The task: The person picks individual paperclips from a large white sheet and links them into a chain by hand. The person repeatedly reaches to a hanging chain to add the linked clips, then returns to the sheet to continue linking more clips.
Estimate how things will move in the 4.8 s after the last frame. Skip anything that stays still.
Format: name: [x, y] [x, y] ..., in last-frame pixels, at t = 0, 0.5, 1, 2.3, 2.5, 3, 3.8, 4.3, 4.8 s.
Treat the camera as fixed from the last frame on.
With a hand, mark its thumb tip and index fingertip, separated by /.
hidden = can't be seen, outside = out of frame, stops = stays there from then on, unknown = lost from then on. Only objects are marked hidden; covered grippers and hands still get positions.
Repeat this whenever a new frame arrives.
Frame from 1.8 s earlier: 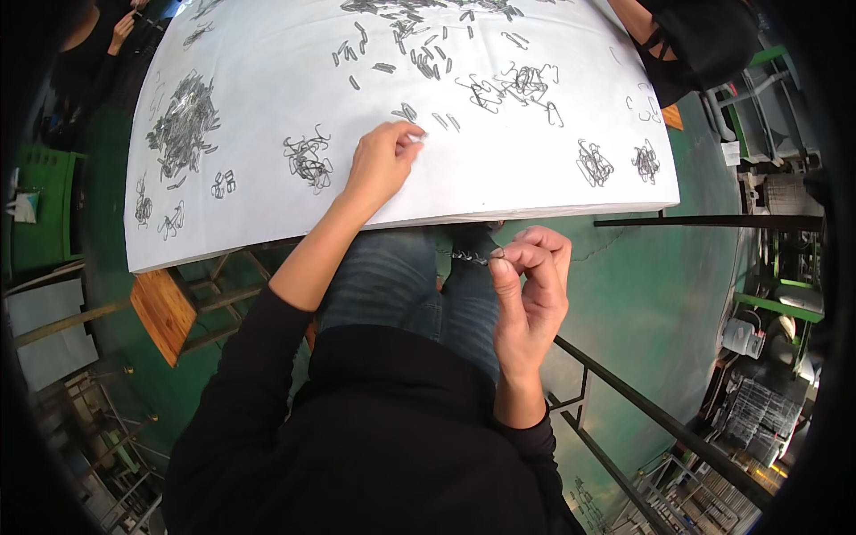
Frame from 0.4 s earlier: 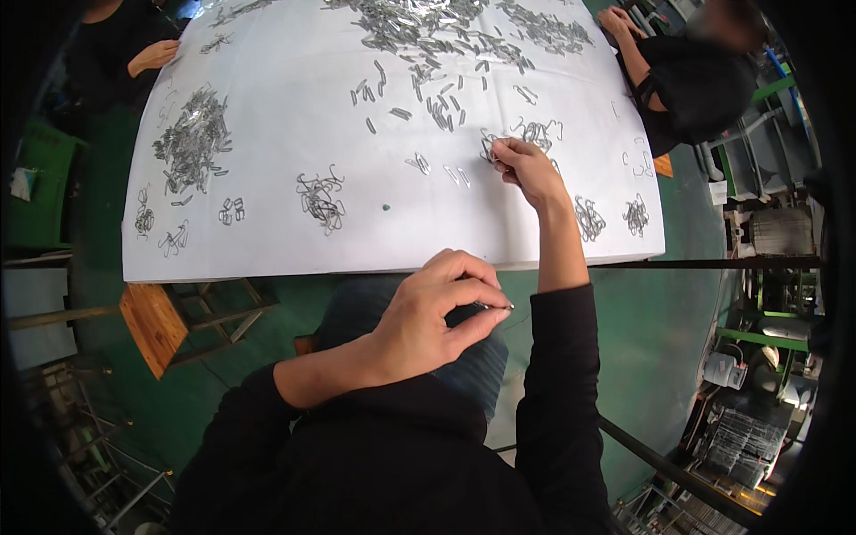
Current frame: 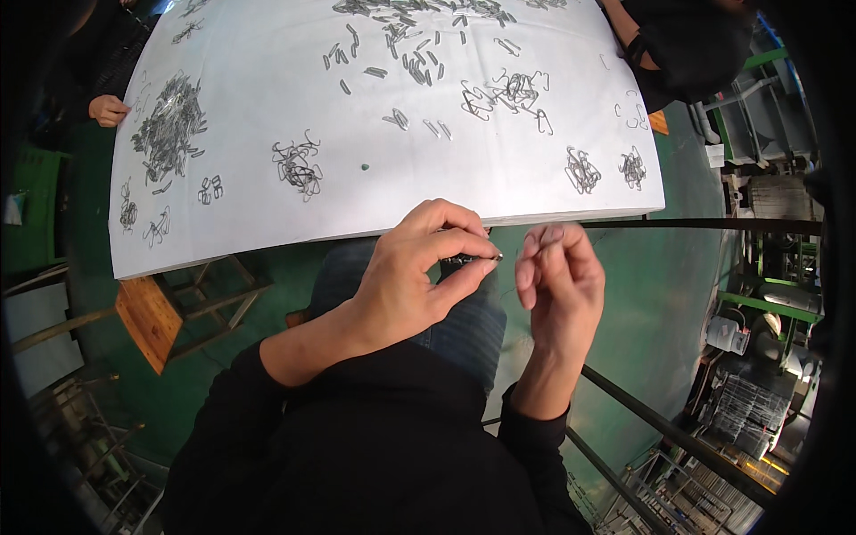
long chain of clips and hooks: [461, 259] [471, 265] [474, 261] [490, 267] [508, 259] [467, 277] [454, 303] [473, 313] [495, 280]
wire hook: [546, 238] [531, 251] [534, 269] [511, 257] [522, 259] hidden hidden hidden hidden
oblong metal clip: [445, 130] [445, 130] [445, 130] [518, 226] [526, 244] [518, 312] [486, 338] [511, 316] [541, 282]
wire hook: hidden hidden hidden hidden hidden hidden hidden [544, 123] [591, 207]
left hand: [483, 271]/[486, 256] [486, 269]/[492, 257] [422, 133]/[433, 124] [508, 236]/[509, 226] [508, 257]/[516, 247] [495, 311]/[510, 303] [470, 338]/[484, 326] [493, 315]/[503, 309] [525, 289]/[532, 280]
right hand: [548, 245]/[541, 240] [523, 259]/[528, 254] [528, 273]/[533, 268] [503, 265]/[513, 265] [499, 265]/[513, 262] [491, 110]/[496, 109] [475, 107]/[475, 101] [534, 121]/[539, 129] [595, 210]/[588, 206]

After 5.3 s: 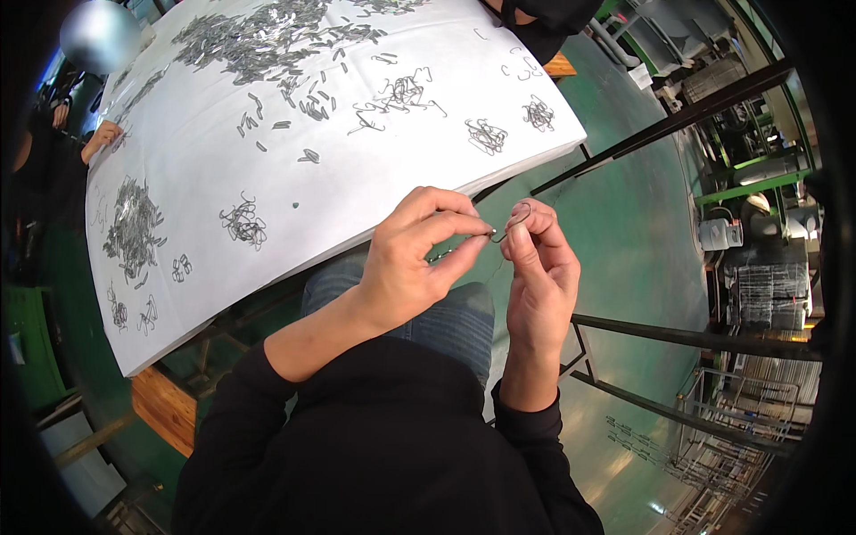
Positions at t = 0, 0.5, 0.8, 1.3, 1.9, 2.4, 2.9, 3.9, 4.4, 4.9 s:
long chain of clips and hooks: [444, 253] [600, 280] [643, 371] [670, 466] [647, 508] [686, 478] [687, 467] [651, 477] [646, 479] [638, 485]
short chain of clips and hooks: hidden hidden hidden hidden hidden hidden hidden hidden [569, 424] [560, 444]
oblong metal clip: [491, 233] [692, 284] hidden hidden hidden hidden hidden hidden hidden hidden
wire hook: [515, 221] [763, 299] [793, 405] hidden hidden hidden hidden hidden hidden hidden
left hand: [476, 245]/[480, 231] [497, 173]/[511, 153] [516, 177]/[532, 166] [465, 184]/[481, 176] [439, 172]/[452, 174] [441, 167]/[455, 166] [435, 163]/[449, 165] [425, 155]/[440, 159] [432, 161]/[446, 165] [435, 165]/[450, 168]
right hand: [516, 230]/[512, 222] [784, 320]/[782, 292] unknown

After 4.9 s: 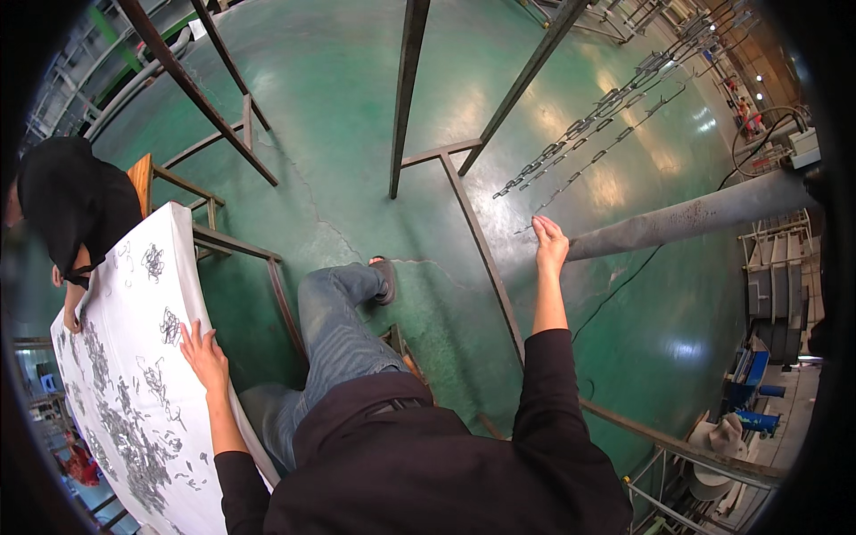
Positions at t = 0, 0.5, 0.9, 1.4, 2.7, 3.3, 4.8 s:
long chain of clips and hooks: [618, 140] [586, 124] hidden hidden hidden hidden hidden
short chain of clips and hooks: [526, 229] [464, 245] [208, 319] [164, 426] [181, 445] [195, 487] [252, 440]
left hand: [209, 346]/[211, 333] [280, 297]/[271, 278] [213, 335]/[199, 326] [167, 437]/[162, 437] [167, 449]/[164, 445] [202, 491]/[194, 492] [257, 439]/[248, 445]
right hand: [532, 221]/[535, 216] [465, 240]/[463, 232] [213, 328]/[204, 320] [175, 428]/[169, 423] [177, 437]/[171, 436] [212, 414]/[188, 402] [241, 434]/[239, 432]

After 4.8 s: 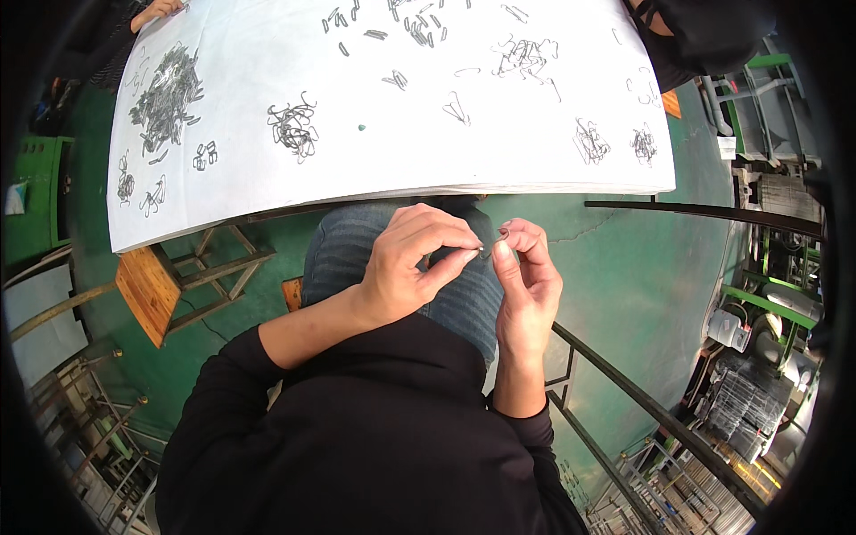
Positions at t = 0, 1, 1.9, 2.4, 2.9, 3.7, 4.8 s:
short chain of clips and hooks: [471, 250] [462, 237] [465, 223] [475, 215] [453, 221] [453, 222] [453, 214]
wire hook: [504, 235] [488, 233] [470, 217] [480, 218] hidden hidden hidden
oblong metal clip: [399, 80] [399, 83] [455, 154] [486, 206] [463, 212] [473, 222] hidden
wire hook: [457, 106] [457, 106] [457, 106] [457, 106] [456, 107] [499, 215] [473, 211]
oblong metal clip: hidden hidden [396, 81] [396, 81] [396, 81] [396, 81] [445, 145]
left hand: [465, 252]/[470, 245] [395, 87]/[397, 81] [445, 153]/[451, 140] [465, 213]/[475, 201] [462, 229]/[470, 215] [467, 229]/[471, 197] [437, 144]/[437, 139]
right hand: [496, 249]/[497, 245] [478, 240]/[484, 239] [465, 225]/[475, 223] [477, 222]/[486, 220] [463, 117]/[470, 117] [497, 223]/[495, 220] [465, 219]/[471, 215]

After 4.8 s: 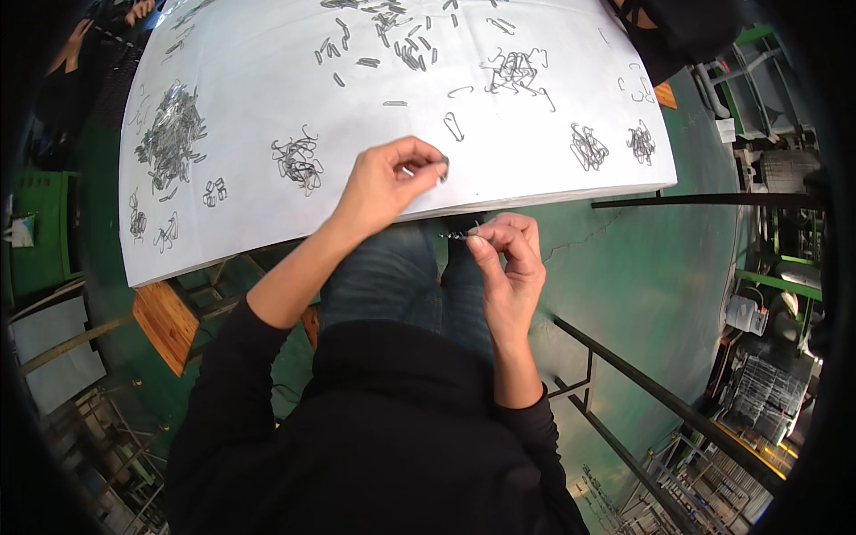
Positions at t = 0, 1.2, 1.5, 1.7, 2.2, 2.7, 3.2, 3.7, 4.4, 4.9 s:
short chain of clips and hooks: [457, 235] [440, 238] [450, 237] [457, 235] [475, 241] [467, 234] [465, 230] [458, 224] [463, 253] [461, 263]
oblong metal clip: [444, 169] [461, 230] [473, 232] [479, 235] hidden hidden hidden hidden hidden hidden
wire hook: [453, 127] [450, 127] [501, 210] [496, 237] [507, 233] [494, 234] [478, 226] hidden hidden hidden
oblong metal clip: [395, 103] [395, 103] [395, 103] [395, 103] [395, 103] [432, 142] [481, 198] [478, 218] [478, 235] [479, 253]
left hand: [437, 168]/[437, 162] [453, 239]/[456, 228] [467, 240]/[466, 229] [472, 241]/[471, 230] [457, 214]/[463, 195] [390, 113]/[399, 100] [470, 202]/[475, 190] [463, 232]/[471, 219] [473, 259]/[478, 246] [472, 271]/[476, 260]
right hand: [469, 239]/[474, 235] [458, 143]/[463, 148] [509, 212]/[503, 210] [507, 237]/[502, 235] [504, 240]/[511, 238] [490, 240]/[495, 237] [470, 231]/[479, 228] [504, 195]/[515, 178] [529, 118]/[532, 110] [522, 70]/[536, 60]

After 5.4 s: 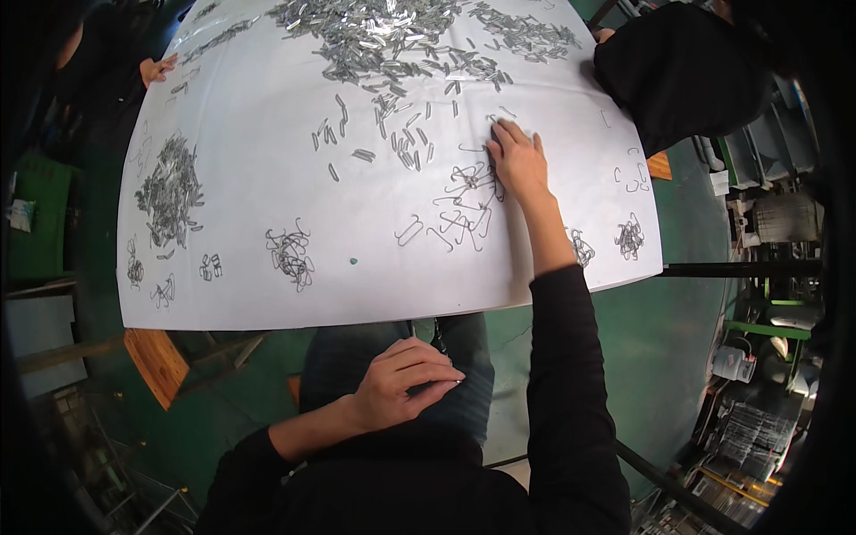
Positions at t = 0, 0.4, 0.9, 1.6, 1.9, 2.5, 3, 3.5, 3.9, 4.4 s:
short chain of clips and hooks: [439, 341] [434, 345] [434, 361] [430, 362] [453, 358] [452, 353] [465, 345] [448, 365] [442, 361] [443, 350]
oblong metal clip: [460, 381] [459, 381] [444, 374] [446, 379] hidden hidden hidden hidden hidden hidden
wire hook: hidden [497, 162] [485, 233] [478, 358] [480, 367] [490, 364] [489, 363] [465, 366] [452, 365] [448, 345]
oblong metal clip: hidden hidden hidden hidden hidden hidden hidden hidden [426, 278] [448, 343]
left hand: [452, 384]/[458, 375] [453, 383]/[457, 377] [444, 362]/[446, 359] [445, 364]/[448, 359] [435, 334]/[444, 320] [386, 154]/[381, 120] [396, 219]/[393, 209] [381, 212]/[386, 205] [420, 281]/[424, 269] [437, 347]/[440, 338]
right hand: [491, 141]/[496, 129] [501, 158]/[501, 152] [484, 228]/[483, 229] [466, 368]/[474, 365] [469, 372]/[479, 370] [478, 367]/[487, 366] [473, 364]/[485, 360] [454, 369]/[464, 366] [445, 367]/[453, 365] [436, 351]/[447, 344]

